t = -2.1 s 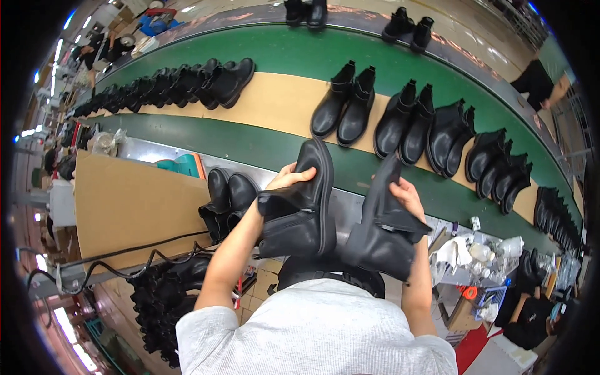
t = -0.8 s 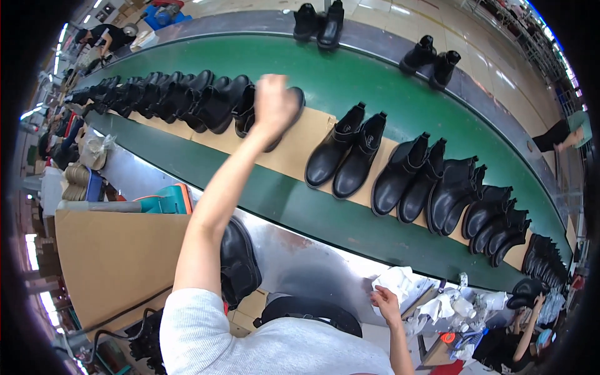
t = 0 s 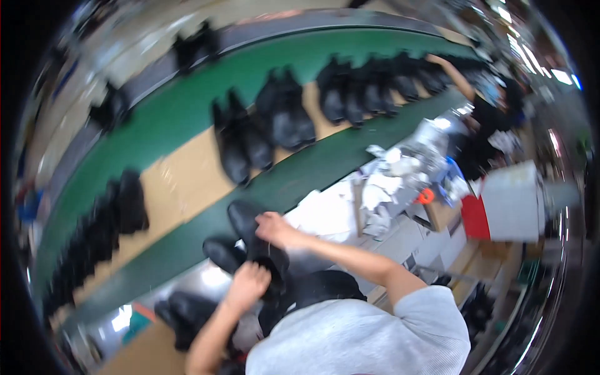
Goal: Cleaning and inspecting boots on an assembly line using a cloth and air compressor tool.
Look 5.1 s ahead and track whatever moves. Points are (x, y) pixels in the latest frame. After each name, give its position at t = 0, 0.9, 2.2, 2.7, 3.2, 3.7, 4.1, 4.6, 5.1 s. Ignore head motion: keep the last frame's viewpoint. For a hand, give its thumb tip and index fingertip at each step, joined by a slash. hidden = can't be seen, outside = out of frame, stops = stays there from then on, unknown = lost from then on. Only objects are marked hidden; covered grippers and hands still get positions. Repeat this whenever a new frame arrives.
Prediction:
black ankle boot: (258, 239) (263, 236) (247, 256) (248, 265) (249, 266) (259, 270) (256, 283) (254, 279) (258, 284)
black ankle boot: (228, 256) (263, 263) (220, 272) (216, 278) stops
white cloth: (323, 214) (323, 214) (323, 214) (323, 214) (349, 203) (344, 207) stops
brown rubber cleaning block: hidden hidden hidden hidden (320, 230) (313, 238) (290, 285) (285, 279) (290, 283)
left hand: (259, 282)/(260, 278) (189, 280)/(223, 262) (201, 278)/(215, 270) (243, 288)/(214, 275) (240, 287)/(232, 283) (244, 295)/(258, 283) (247, 305)/(265, 291) (249, 307)/(269, 292) (251, 309)/(269, 293)
right hand: (262, 233)/(259, 221) (274, 238)/(262, 247) (254, 256)/(248, 245) (267, 272)/(262, 248) (359, 204)/(359, 194) (311, 234)/(308, 224) (282, 287)/(281, 272) (280, 282)/(281, 269) (281, 285)/(279, 273)

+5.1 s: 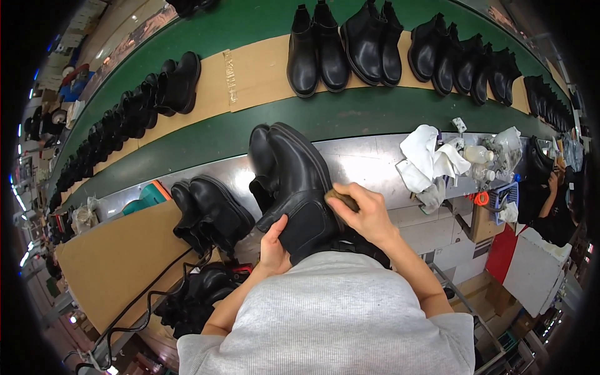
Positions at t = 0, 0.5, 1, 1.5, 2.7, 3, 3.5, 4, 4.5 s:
black ankle boot: (300, 192) (301, 192) (302, 193) (300, 189) (302, 180) (297, 183) (288, 194) (304, 179) (302, 161)
black ankle boot: (262, 164) (262, 164) (262, 164) (262, 164) (262, 164) (262, 164) (262, 164) (262, 164) (275, 164)
brown rubber cleaning block: (341, 201) (331, 184) (342, 218) (331, 188) (300, 211) (295, 215) (343, 225) (366, 192) (382, 166)
right hand: (330, 199)/(335, 185) (325, 194)/(331, 180) (332, 212)/(341, 199) (326, 193)/(334, 182) (299, 217)/(303, 200) (290, 225)/(291, 209) (340, 221)/(339, 210) (361, 157)/(365, 146) (325, 144)/(311, 153)

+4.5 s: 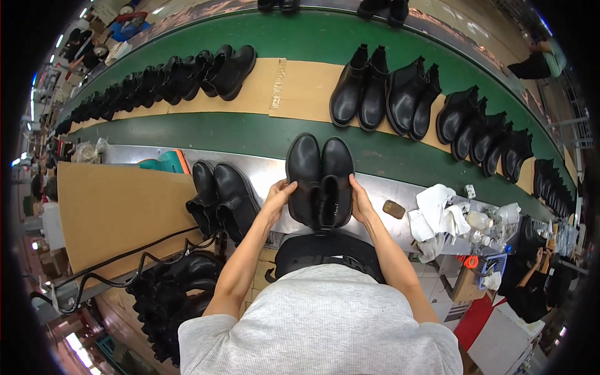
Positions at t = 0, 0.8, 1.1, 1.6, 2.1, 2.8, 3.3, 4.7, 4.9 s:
black ankle boot: (336, 183) (371, 136) (363, 162) (375, 206) stops
black ankle boot: (304, 178) (335, 138) (328, 134) (334, 137) (313, 157) (316, 163) (321, 161) (328, 165) (333, 167)
brown rubber cleaning block: (394, 209) (394, 209) (394, 209) (394, 209) (383, 196) (356, 164) (362, 138) (395, 204) (395, 204)
left hand: (295, 185)/(291, 180) (314, 144)/(323, 155) (307, 145)/(315, 152) (312, 150)/(320, 156) (311, 178)/(330, 134) (342, 175)/(329, 141) (345, 171)/(332, 141) (346, 183)/(341, 148) (352, 184)/(349, 152)
right hand: (354, 176)/(336, 179) (389, 147)/(362, 153) (381, 168)/(361, 168) (338, 168)/(358, 142) (383, 168)/(382, 160) (355, 162)/(366, 144) (363, 139)/(372, 130) (362, 163)/(357, 164) (364, 175)/(367, 169)

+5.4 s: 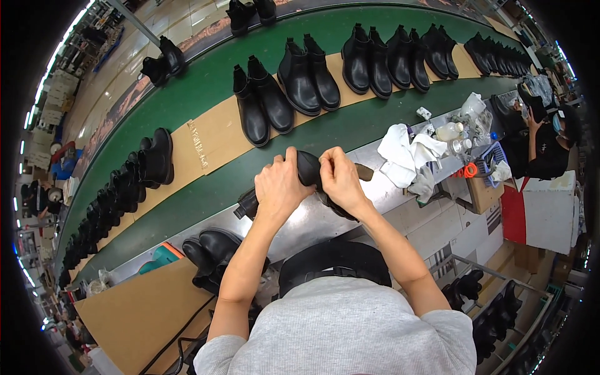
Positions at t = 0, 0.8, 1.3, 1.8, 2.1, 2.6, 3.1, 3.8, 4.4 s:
black ankle boot: (291, 176) (371, 155) (390, 166) (380, 174) (389, 173) (400, 172) (424, 161) (403, 153) (401, 153)
white cloth: (397, 155) (397, 155) (393, 154) (390, 150) (395, 157) (435, 158) (474, 154) (482, 168) (452, 177)
left hand: (310, 185)/(291, 160) (370, 188)/(356, 122) (396, 185)/(385, 150) (388, 193)/(382, 157) (398, 192)/(390, 159) (408, 193)/(401, 159) (428, 179)/(420, 146) (419, 175)/(417, 126) (420, 177)/(422, 126)
right hand: (323, 160)/(328, 161) (423, 159)/(431, 148) (390, 142)/(403, 126) (405, 139)/(408, 132) (403, 151)/(401, 144) (453, 162)/(453, 158) (484, 142)/(481, 138) (476, 155)/(468, 137) (436, 167)/(426, 146)

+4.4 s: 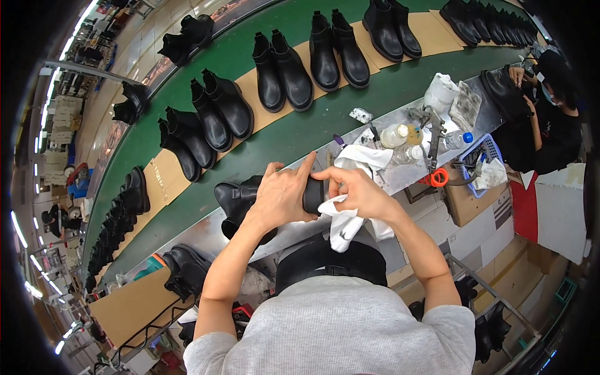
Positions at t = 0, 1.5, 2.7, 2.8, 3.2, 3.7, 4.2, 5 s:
black ankle boot: (277, 195) (282, 187) (265, 134) (267, 137) (285, 146) (225, 170) (213, 237) (223, 236)
white cloth: (343, 221) (336, 189) (329, 176) stops
spray gun with white cup: (438, 105) (438, 105) (384, 132) (371, 146) (391, 134) (443, 112) (438, 108) (438, 108)
left hand: (312, 216)/(312, 153) (273, 212)/(274, 165) (270, 143)/(281, 119) (272, 148)/(278, 125) (274, 169)/(284, 132) (213, 199)/(220, 159) (221, 266)/(223, 246) (220, 224)/(197, 215)
right hand: (328, 205)/(314, 181) (332, 156)/(330, 138) (380, 196)/(378, 179) (375, 207)/(375, 184) (374, 206)/(376, 181) (425, 150)/(427, 144) (451, 139)/(462, 140) (224, 200)/(242, 163)

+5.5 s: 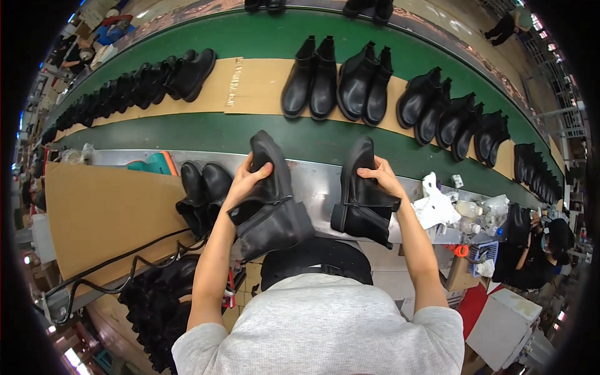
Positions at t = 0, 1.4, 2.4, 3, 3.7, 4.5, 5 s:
black ankle boot: (364, 195) (297, 170) (241, 75) stops
black ankle boot: (270, 202) (271, 147) (223, 66) stops
black ankle boot: (298, 81) (298, 81) (319, 94) (328, 188) (344, 179) (369, 173) (373, 176)
black ankle boot: (323, 81) (323, 81) (298, 70) (295, 189) (312, 167) (311, 169) (304, 177)
left hand: (270, 166)/(264, 155) (260, 183)/(256, 182) (296, 83)/(298, 79) (274, 181)/(275, 184) (294, 162)/(317, 169) (335, 173)/(331, 148) (316, 174)/(320, 162)
right hand: (357, 176)/(355, 157) (351, 190)/(347, 208) (360, 188)/(350, 210) (346, 173)/(344, 178) (385, 168)/(372, 166) (395, 167)/(371, 165) (387, 161)/(371, 155)

